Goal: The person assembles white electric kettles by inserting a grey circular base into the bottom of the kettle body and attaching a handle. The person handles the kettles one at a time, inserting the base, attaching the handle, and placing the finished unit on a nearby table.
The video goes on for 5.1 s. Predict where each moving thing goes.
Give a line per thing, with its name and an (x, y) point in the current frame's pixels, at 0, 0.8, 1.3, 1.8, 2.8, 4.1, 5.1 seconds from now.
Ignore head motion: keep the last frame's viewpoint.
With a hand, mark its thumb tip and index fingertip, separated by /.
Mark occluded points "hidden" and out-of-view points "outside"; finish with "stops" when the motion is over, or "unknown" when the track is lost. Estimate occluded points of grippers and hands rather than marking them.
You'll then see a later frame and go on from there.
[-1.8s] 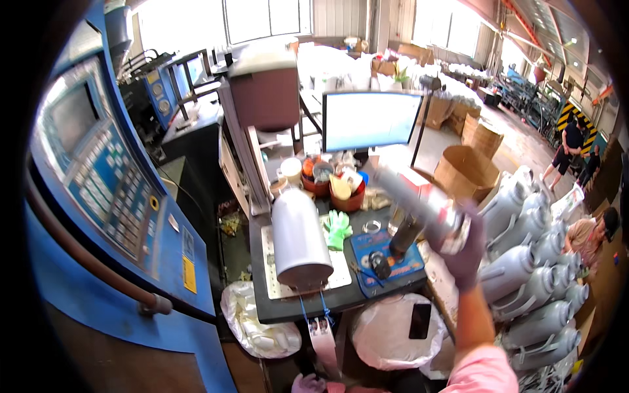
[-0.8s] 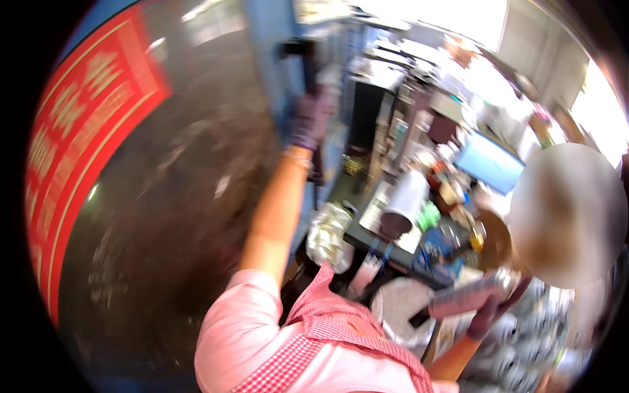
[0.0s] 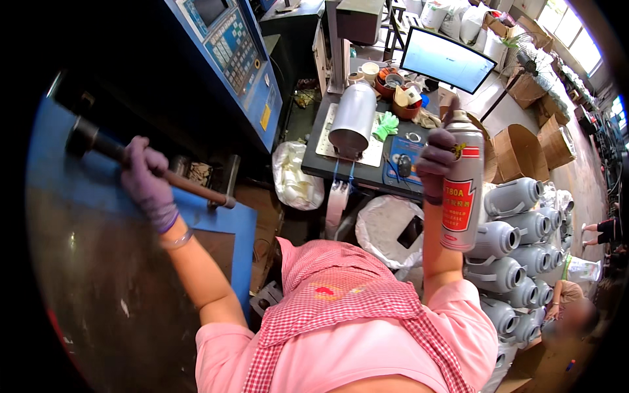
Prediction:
aerosol spray can: (460, 185) (271, 220) (124, 254) (104, 286) (143, 277) (68, 200) (65, 212)
blue sliding machine door with window and bar handle: (123, 265) outside outside outside outside outside outside
left hand: (140, 140)/(149, 142) (150, 363)/(153, 369) outside outside outside outside outside
right hand: (476, 139)/(455, 99) (253, 198)/(237, 167) (109, 256)/(96, 242) (95, 289)/(81, 277) (131, 276)/(120, 261) (62, 224)/(56, 219) (58, 234)/(50, 227)

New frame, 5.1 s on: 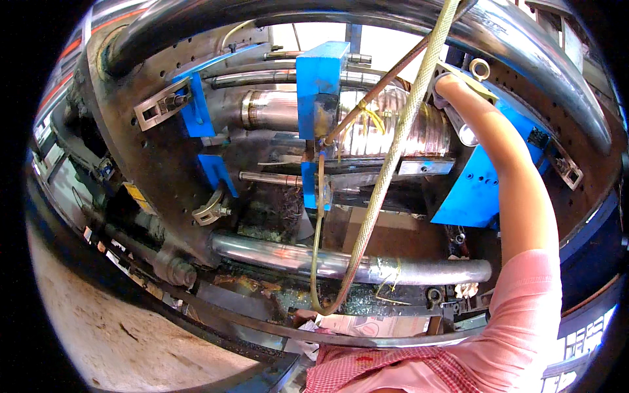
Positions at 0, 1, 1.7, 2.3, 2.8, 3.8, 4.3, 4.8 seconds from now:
aerosol spray can: (457, 118) (458, 330) (526, 356) (531, 352) (538, 347) (538, 344) (537, 346) (546, 354)
blue sliding machine door with window and bar handle: (128, 339) (148, 327) (235, 224) (415, 225) (415, 232) (444, 228) (461, 224) (493, 235)
left hand: outside/(166, 384) outside outside (568, 350)/(561, 358) (568, 346)/(563, 354) (576, 338)/(568, 349) (577, 340)/(569, 350) (586, 333)/(582, 331)
right hand: (426, 93)/(427, 73) (455, 328)/(474, 288) (528, 352)/(541, 334) (537, 347)/(545, 328) (543, 342)/(551, 325) (542, 340)/(550, 324) (542, 341)/(550, 325) (544, 357)/(553, 346)

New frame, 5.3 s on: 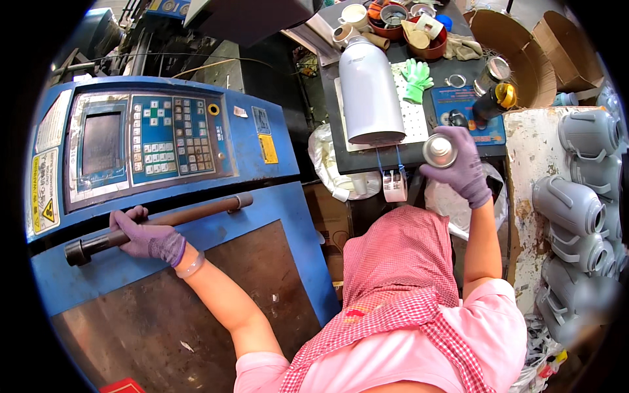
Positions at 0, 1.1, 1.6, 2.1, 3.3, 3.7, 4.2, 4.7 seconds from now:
aerosol spray can: (440, 152) (470, 61) (468, 55) (465, 59) hidden hidden hidden hidden
blue sliding machine door with window and bar handle: (182, 309) (212, 303) (218, 310) (241, 271) stops
right hand: (427, 167)/(439, 131) (463, 43)/(481, 32) (461, 42)/(464, 14) (422, 249)/(421, 235) (453, 316)/(450, 319) (435, 248)/(438, 241) (412, 263)/(409, 256) (408, 210)/(416, 201)

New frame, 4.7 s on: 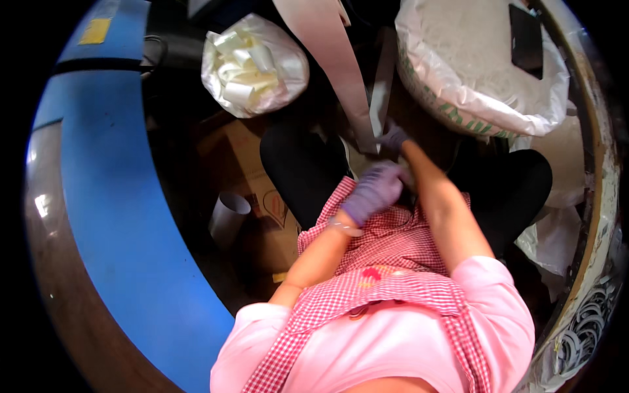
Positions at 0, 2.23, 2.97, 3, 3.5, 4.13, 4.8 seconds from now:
light grey kettle body: (228, 218) (228, 218) (228, 218) (228, 218) (228, 218) (233, 231) (262, 178)
long strip of label backing paper: (359, 113) (324, 72) (376, 95) (375, 95) (316, 71) stops
white plastic bag of paper scraps: (254, 67) (256, 74) (270, 80) (271, 81) (251, 68) (246, 67) (246, 67)
left hand: (394, 178)/(401, 173) (283, 88)/(278, 79) (301, 92)/(298, 90) (301, 90)/(298, 88) (248, 84)/(247, 80) (253, 226)/(248, 224) (318, 249)/(320, 245)
right hand: (372, 142)/(383, 130) (330, 128)/(330, 125) (305, 118)/(306, 100) (308, 116)/(309, 100) (309, 92)/(310, 82) (371, 126)/(369, 124) (330, 129)/(331, 112)

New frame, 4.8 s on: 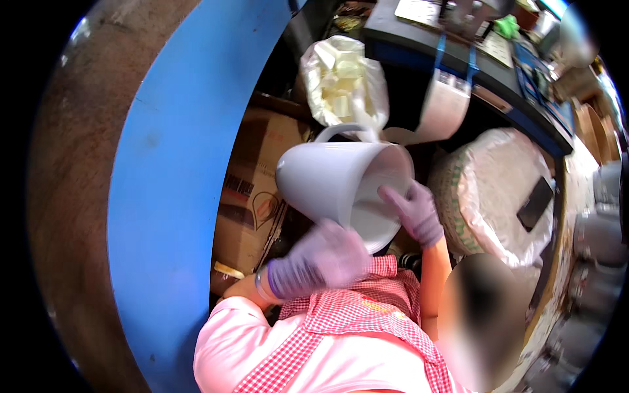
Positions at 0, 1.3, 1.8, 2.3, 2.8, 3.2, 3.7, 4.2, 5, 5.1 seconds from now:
light grey kettle body: (339, 187) (488, 335) (490, 300) (493, 300) (550, 289) (502, 249) (489, 263) (472, 258) (476, 251) (478, 252)
translucent white sealing ring: hidden hidden hidden hidden hidden hidden (492, 249) (447, 244) (452, 245) (453, 249)
left hand: (346, 264)/(351, 262) (476, 302)/(503, 262) (466, 281)/(492, 236) (476, 291)/(500, 250) (448, 262)/(478, 183) (433, 259)/(460, 206) (440, 268)/(466, 224) (446, 267)/(469, 231) (451, 268)/(475, 230) (450, 271)/(476, 233)
right hand: (395, 188)/(397, 176) (531, 304)/(532, 287) unknown

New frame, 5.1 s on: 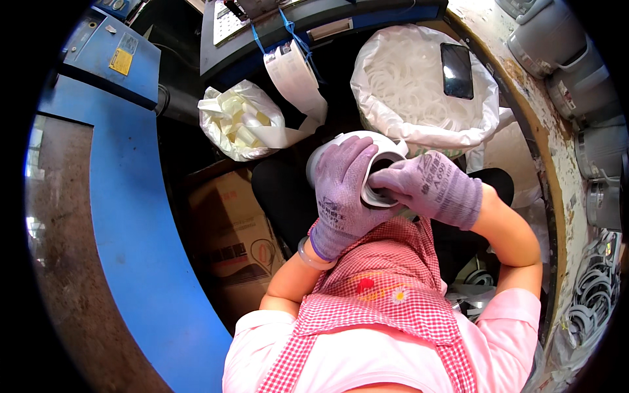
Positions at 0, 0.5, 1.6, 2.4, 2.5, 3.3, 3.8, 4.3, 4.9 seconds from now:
light grey kettle body: outside outside outside outside outside outside outside outside (125, 88)
light grey kettle body: (352, 167) (298, 181) (272, 198) (273, 205) (272, 204) (277, 204) (318, 197) outside outside
barcode sticker label: hidden hidden (280, 69) (255, 141) (255, 141) (279, 148) (402, 132) (295, 130) (206, 140)
left hand: (398, 194)/(378, 146) (282, 256)/(198, 235) (298, 264)/(250, 260) (305, 260)/(257, 264) (306, 259)/(257, 263) (308, 268)/(259, 268) (190, 232)/(226, 208) outside (199, 135)/(180, 133)
right hand: (392, 197)/(378, 183) (398, 125)/(391, 98) (294, 78)/(289, 71) (275, 130)/(283, 136) (274, 130)/(282, 135) (264, 133)/(271, 120) (423, 144)/(393, 137) outside outside

